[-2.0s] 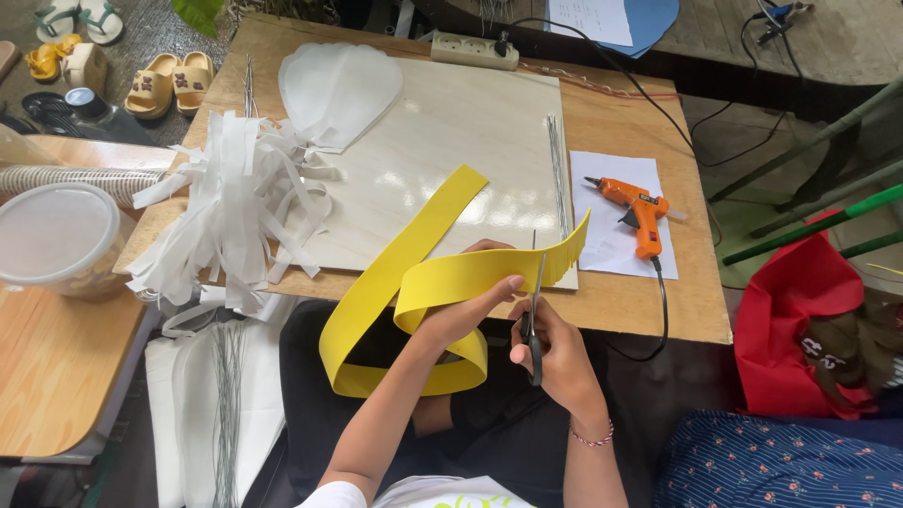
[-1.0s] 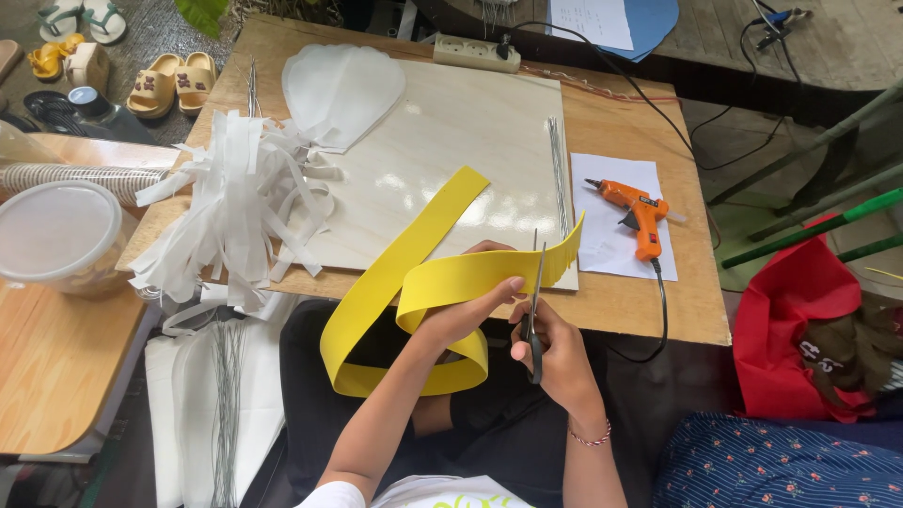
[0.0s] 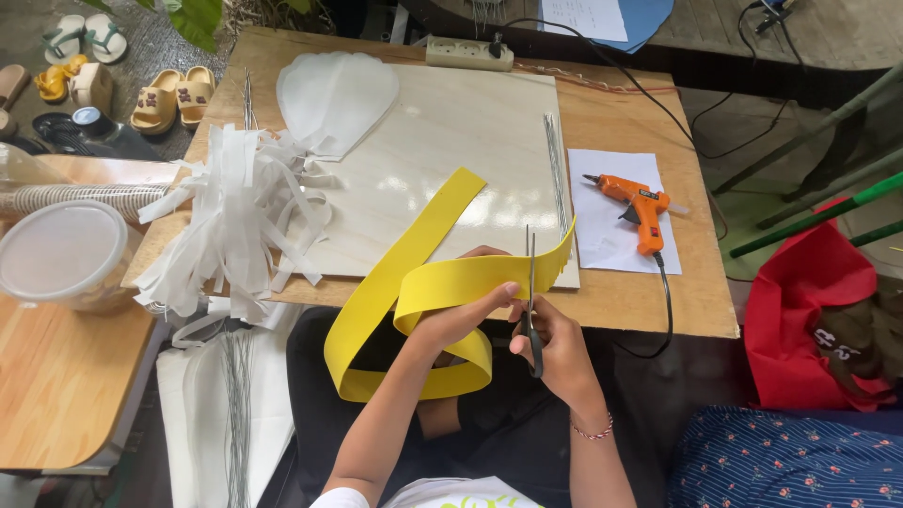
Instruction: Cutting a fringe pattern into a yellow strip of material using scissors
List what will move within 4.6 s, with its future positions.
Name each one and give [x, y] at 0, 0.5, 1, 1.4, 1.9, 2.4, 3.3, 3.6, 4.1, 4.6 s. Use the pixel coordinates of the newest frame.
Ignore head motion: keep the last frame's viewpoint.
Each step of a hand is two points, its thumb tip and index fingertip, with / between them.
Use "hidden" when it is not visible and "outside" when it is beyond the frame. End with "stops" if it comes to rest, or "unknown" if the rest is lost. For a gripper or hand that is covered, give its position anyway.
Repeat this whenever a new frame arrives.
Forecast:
long yellow foam strip: [419, 289] [422, 290] [421, 288] [420, 289] [416, 284] [417, 281] [417, 283] [415, 284] [416, 273] [424, 255]
black-handled scissors: [532, 309] [537, 306] [535, 300] [534, 298] [525, 308] [525, 309] [526, 309] [526, 307] [524, 298] [530, 281]
left hand: [528, 289]/[524, 268] [524, 286]/[521, 265] [530, 287]/[527, 265] [529, 287]/[526, 267] [516, 275]/[508, 253] [518, 271]/[510, 253] [516, 272]/[509, 252] [516, 274]/[510, 254] [515, 265]/[507, 246] [526, 256]/[515, 233]
right hand: [505, 340]/[509, 317] [507, 336]/[512, 313] [508, 327]/[515, 306] [509, 325]/[516, 305] [505, 347]/[499, 310] [499, 349]/[505, 316] [499, 347]/[506, 316] [499, 344]/[506, 320] [503, 330]/[508, 316] [511, 303]/[508, 300]

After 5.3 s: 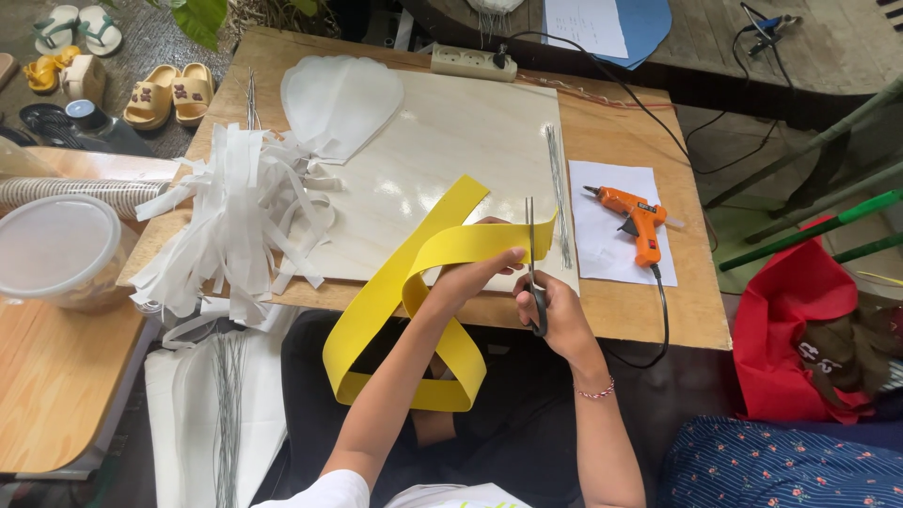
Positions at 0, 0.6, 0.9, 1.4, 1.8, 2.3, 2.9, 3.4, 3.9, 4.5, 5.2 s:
long yellow foam strip: [430, 250] [429, 246] [428, 244] [431, 228] [430, 219] [432, 221] [430, 215] [429, 215] [425, 220] [423, 224] [422, 230]
black-handled scissors: [532, 274] [526, 267] [526, 262] [530, 269] [527, 266] [528, 262] [525, 255] [523, 251] stops
left hand: [527, 253]/[516, 231] [519, 247]/[511, 228] [519, 247]/[511, 226] [514, 221]/[508, 224] [515, 215]/[509, 217] [518, 217]/[513, 223] [515, 215]/[510, 216] [511, 214]/[506, 216] [511, 225]/[505, 219] [511, 225]/[494, 206] [515, 235]/[499, 214]
right hand: [509, 291]/[513, 296] [496, 282]/[510, 290] [499, 277]/[509, 285] [503, 292]/[509, 287] [500, 283]/[507, 287] [501, 276]/[510, 284] [499, 268]/[508, 278] [496, 266]/[506, 275] stops

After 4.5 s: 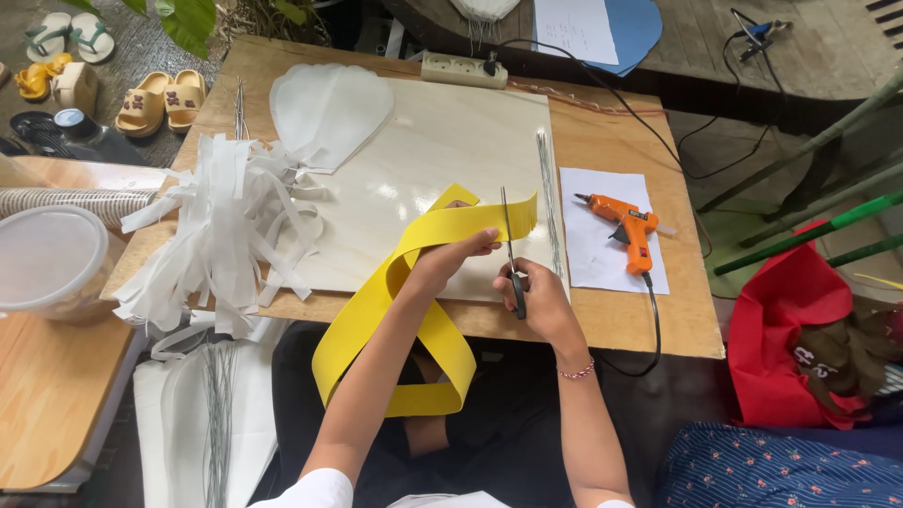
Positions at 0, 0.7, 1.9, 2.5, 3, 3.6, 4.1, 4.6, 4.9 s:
long yellow foam strip: [412, 234] [411, 241] [408, 244] [414, 250] [414, 244] [387, 227] [392, 234] [395, 242] [390, 244]
black-handled scissors: [512, 261] [513, 257] [517, 300] [598, 264] [568, 210] [569, 279] [516, 272] [520, 270] [524, 274]
left hand: [500, 235]/[484, 215] [505, 244]/[490, 223] [505, 241]/[488, 220] [513, 261]/[499, 239] [489, 247]/[484, 247] [450, 218]/[449, 217] [466, 225]/[462, 219] [475, 234]/[473, 235] [464, 237]/[467, 242]
right hand: [487, 276]/[497, 284] [488, 271]/[497, 279] [493, 322]/[496, 308] [549, 266]/[589, 231] [530, 233]/[566, 190] [592, 310]/[590, 271] [540, 291]/[536, 264] [543, 286]/[537, 263] [518, 387]/[514, 375]

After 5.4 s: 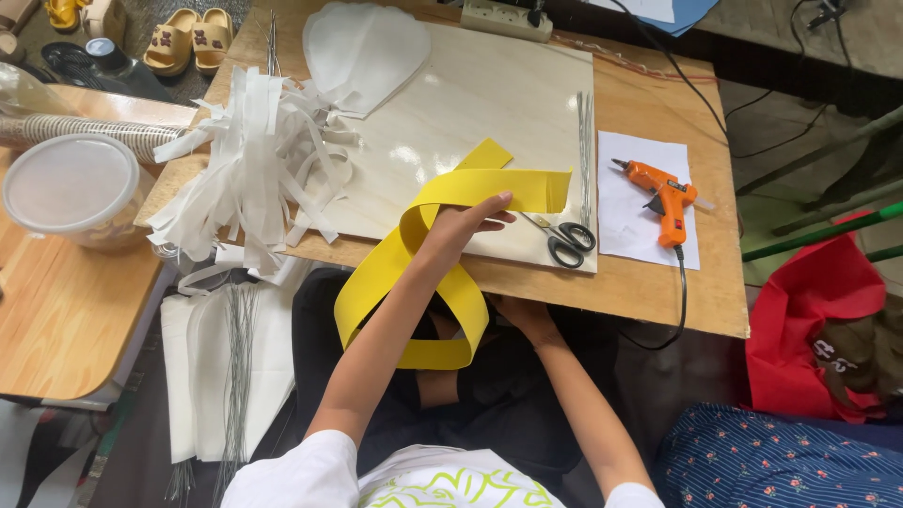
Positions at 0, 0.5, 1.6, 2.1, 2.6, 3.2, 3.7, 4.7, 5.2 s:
long yellow foam strip: [427, 195] [430, 191] [442, 187] [443, 190] [440, 193] [428, 198] [427, 198] [430, 226] [442, 223]
black-handled scissors: [553, 234] [553, 234] [553, 234] [553, 234] [553, 234] [548, 241] [601, 319] [556, 269] [564, 267]
left hand: [513, 197]/[508, 203] [511, 195]/[506, 201] [527, 199]/[520, 203] [529, 200]/[521, 203] [526, 205]/[520, 203] [515, 193]/[511, 168] [526, 184]/[516, 162] [555, 233]/[544, 209] [558, 231]/[548, 208]

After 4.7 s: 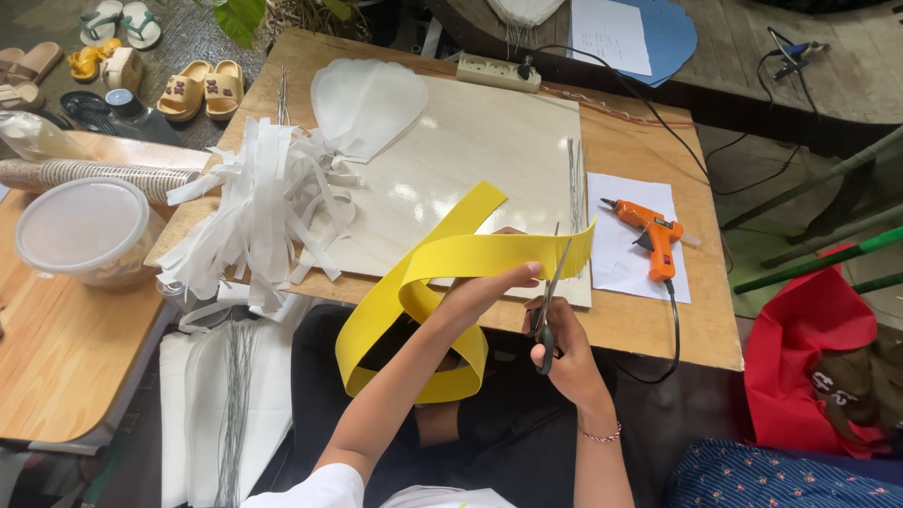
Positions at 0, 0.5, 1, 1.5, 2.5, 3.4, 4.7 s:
right hand: [534, 348]/[526, 304] [534, 342]/[532, 306] [533, 336]/[530, 307] [534, 325]/[526, 303] [530, 319]/[525, 301] [540, 329]/[528, 296] [524, 349]/[524, 316]

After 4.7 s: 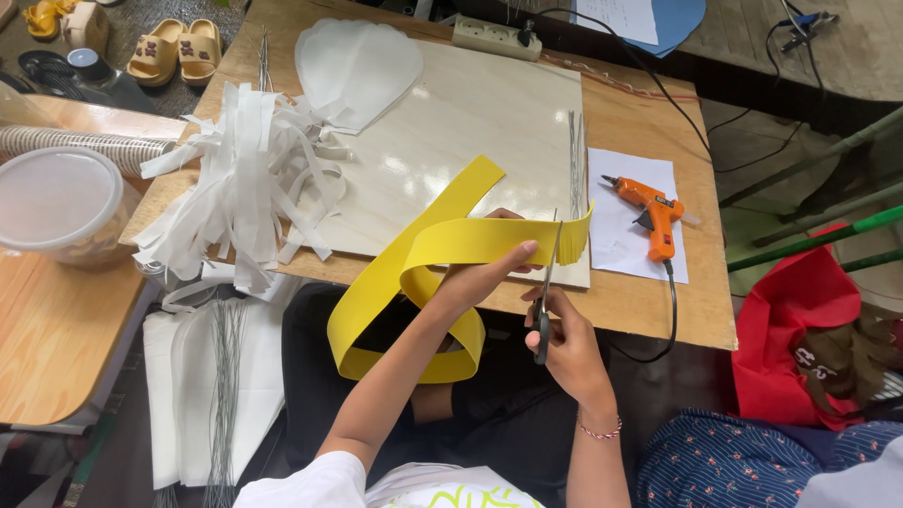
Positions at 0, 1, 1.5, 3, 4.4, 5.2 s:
right hand: [525, 333]/[524, 298] [527, 316]/[520, 296] [530, 310]/[519, 293] [514, 329]/[516, 299] [526, 319]/[520, 295] [530, 317]/[524, 291]

